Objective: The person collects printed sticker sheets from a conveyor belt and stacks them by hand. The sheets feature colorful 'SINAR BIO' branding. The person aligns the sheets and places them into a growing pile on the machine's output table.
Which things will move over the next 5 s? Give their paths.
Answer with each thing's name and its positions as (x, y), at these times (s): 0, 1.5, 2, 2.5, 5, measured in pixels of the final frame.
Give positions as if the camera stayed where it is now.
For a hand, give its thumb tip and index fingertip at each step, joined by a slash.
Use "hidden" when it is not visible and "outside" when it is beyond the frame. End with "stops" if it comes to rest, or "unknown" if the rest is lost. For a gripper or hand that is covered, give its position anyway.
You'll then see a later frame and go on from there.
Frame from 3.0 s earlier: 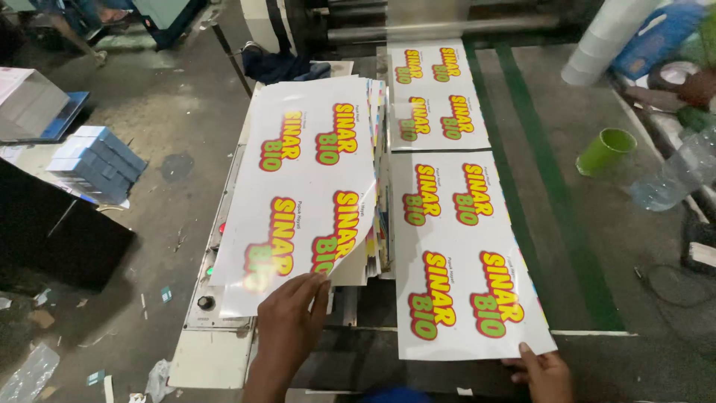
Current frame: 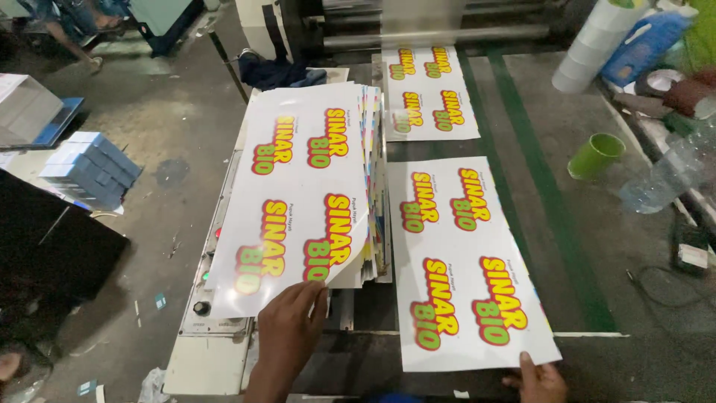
SINAR BIO printed sheet: (296, 188) hidden hidden (461, 247) (431, 63)
SINAR BIO printed sheet: hidden (294, 176) (296, 177) (302, 181) (466, 264)
left hand: (324, 293)/(320, 286) (344, 291)/(336, 270) (323, 290)/(318, 280) stops

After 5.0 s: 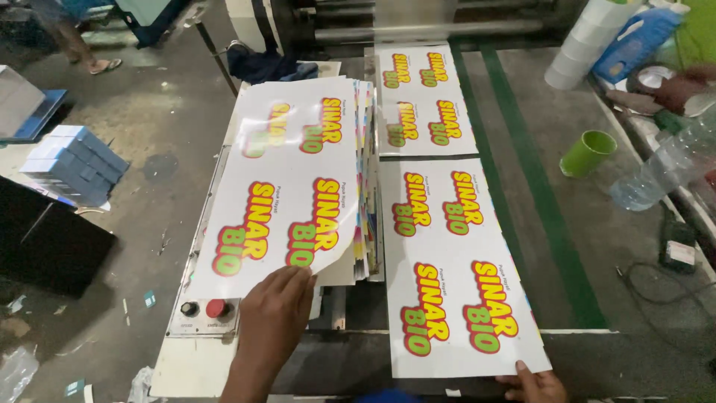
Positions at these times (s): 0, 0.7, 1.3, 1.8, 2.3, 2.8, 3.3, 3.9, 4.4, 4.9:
SINAR BIO printed sheet: (451, 255) (414, 69) stops
SINAR BIO printed sheet: (285, 171) (299, 196) (371, 214) (449, 245) (466, 258) (447, 236) (411, 56) stops
SINAR BIO printed sheet: hidden (279, 176) (279, 176) (279, 176) (284, 172) (289, 180) (291, 194) (346, 213) (420, 239) (461, 261)
SINAR BIO printed sheet: hidden hidden hidden hidden hidden hidden (264, 180) (264, 180) (264, 180) (282, 169)
left hand: (311, 280)/(305, 272) (347, 306)/(343, 297) (403, 337)/(396, 316) (323, 291)/(305, 260) (304, 270)/(301, 259) (314, 285)/(308, 276) (334, 302)/(332, 292) (402, 335)/(396, 308) (321, 298)/(303, 271) (295, 267)/(292, 259)
right hand: (517, 360)/(516, 352) (483, 327)/(480, 316) (444, 320)/(439, 314) (507, 353)/(510, 338) (521, 371)/(525, 359) (505, 342)/(503, 336) (498, 330)/(497, 321) (433, 318)/(426, 310) (506, 343)/(507, 335) (528, 366)/(534, 352)

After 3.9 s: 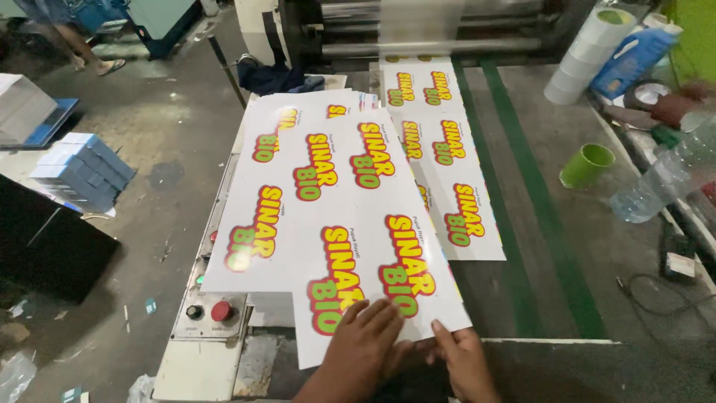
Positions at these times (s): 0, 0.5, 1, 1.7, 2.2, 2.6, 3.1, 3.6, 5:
SINAR BIO printed sheet: (352, 218) (422, 248) (462, 270) (443, 235) (437, 190) stops
SINAR BIO printed sheet: (268, 188) (268, 188) (295, 174) (295, 184) (305, 196) (338, 218) (414, 248) (462, 266) (406, 69)
SINAR BIO printed sheet: hidden hidden hidden hidden (219, 251) (219, 251) (219, 251) (295, 178) (304, 198)
left hand: (403, 342)/(397, 315) (324, 303)/(307, 276) (300, 272)/(298, 263) (324, 291)/(320, 284) (354, 308)/(351, 300) (408, 349)/(402, 331) (322, 291)/(310, 269) (312, 287)/(306, 275) (348, 307)/(345, 301)
right hand: (434, 327)/(426, 320) (506, 355)/(507, 347) (528, 380)/(534, 366) (501, 334)/(500, 331) (479, 346)/(476, 334) (419, 328)/(411, 319) (498, 353)/(496, 346) (525, 380)/(532, 368) (465, 335)/(465, 324)

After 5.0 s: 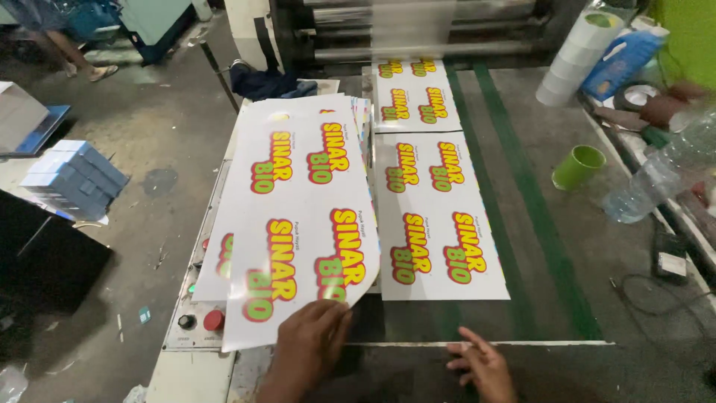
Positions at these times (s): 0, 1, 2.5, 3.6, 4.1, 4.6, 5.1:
SINAR BIO printed sheet: (302, 207) (420, 252) (434, 231) (411, 63) stops
SINAR BIO printed sheet: (213, 260) (213, 260) (287, 198) (270, 203) (327, 224) (428, 213) (453, 249)
SINAR BIO printed sheet: hidden hidden hidden (326, 242) (211, 274) (275, 202) (273, 202)
left hand: (347, 316)/(344, 310) (322, 296)/(306, 272) (311, 302)/(305, 295) (290, 275)/(287, 261) (389, 331)/(382, 302) (303, 293)/(279, 272) (313, 309)/(312, 295)
right hand: (465, 340)/(465, 329) (496, 356)/(498, 347) (488, 316)/(486, 314) (435, 295)/(432, 280) (417, 307)/(408, 303) (485, 316)/(481, 307) (503, 351)/(502, 347)

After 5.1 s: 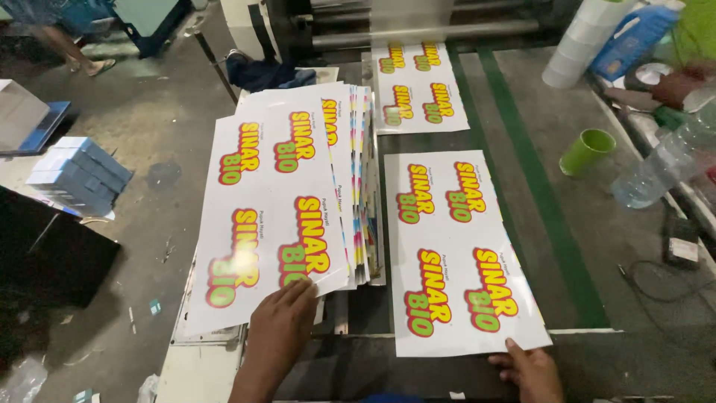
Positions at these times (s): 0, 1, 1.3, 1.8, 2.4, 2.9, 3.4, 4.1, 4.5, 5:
SINAR BIO printed sheet: (453, 241) (415, 95) (415, 95) (415, 95) (415, 95) (415, 95) (415, 95) (415, 95) (415, 95) hidden
SINAR BIO printed sheet: (268, 199) (288, 221) (321, 238) (437, 237) (442, 243) (414, 85) stops
SINAR BIO printed sheet: (327, 123) (327, 123) (327, 123) (327, 123) (286, 183) (288, 189) (334, 216) (433, 243) (464, 265) (449, 250)
SINAR BIO printed sheet: hidden hidden hidden hidden hidden hidden (241, 207) (241, 207) (284, 181) (290, 190)
left hand: (314, 304)/(314, 290) (371, 312)/(369, 294) (411, 336)/(402, 303) (329, 305)/(310, 274) (315, 291)/(311, 280) (310, 292)/(305, 283) (410, 342)/(403, 321) (323, 301)/(309, 277) (305, 284)/(303, 274) (321, 293)/(316, 285)
right hand: (507, 340)/(506, 335) (421, 305)/(412, 294) (433, 308)/(425, 306) (519, 335)/(516, 327) (516, 348)/(513, 342) (493, 302)/(492, 295) (418, 324)/(407, 316) (510, 345)/(504, 341) (523, 368)/(522, 359) (502, 340)/(501, 335)

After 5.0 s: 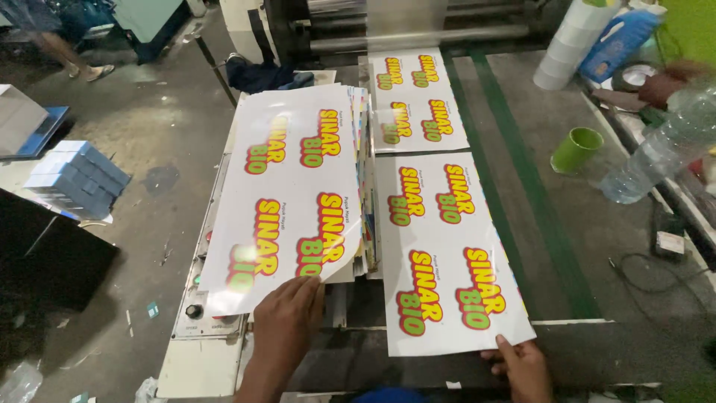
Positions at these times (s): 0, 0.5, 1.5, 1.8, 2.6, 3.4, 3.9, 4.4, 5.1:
SINAR BIO printed sheet: (444, 243) (399, 67) stops
SINAR BIO printed sheet: (291, 188) (299, 204) (400, 243) (453, 258) (446, 254) (435, 187) stops
SINAR BIO printed sheet: hidden (214, 259) (214, 259) (283, 183) (287, 190) (313, 212) (358, 223) (438, 209) (456, 264)
SINAR BIO printed sheet: hidden hidden hidden hidden hidden (398, 316) (275, 252) (309, 223) (282, 193)
left hand: (321, 289)/(316, 281) (337, 307)/(334, 300) (319, 292)/(306, 269) (313, 294)/(305, 282) (308, 289)/(302, 283) (375, 318)/(374, 307) (376, 334)/(371, 312) (349, 363)/(330, 293) (300, 310)/(296, 276)
right hand: (499, 338)/(497, 333) (485, 328)/(483, 320) (494, 340)/(491, 334) (524, 360)/(524, 348) (507, 353)/(506, 344) (444, 328)/(442, 310) (456, 323)/(449, 318) (514, 322)/(510, 314) (526, 373)/(528, 358)

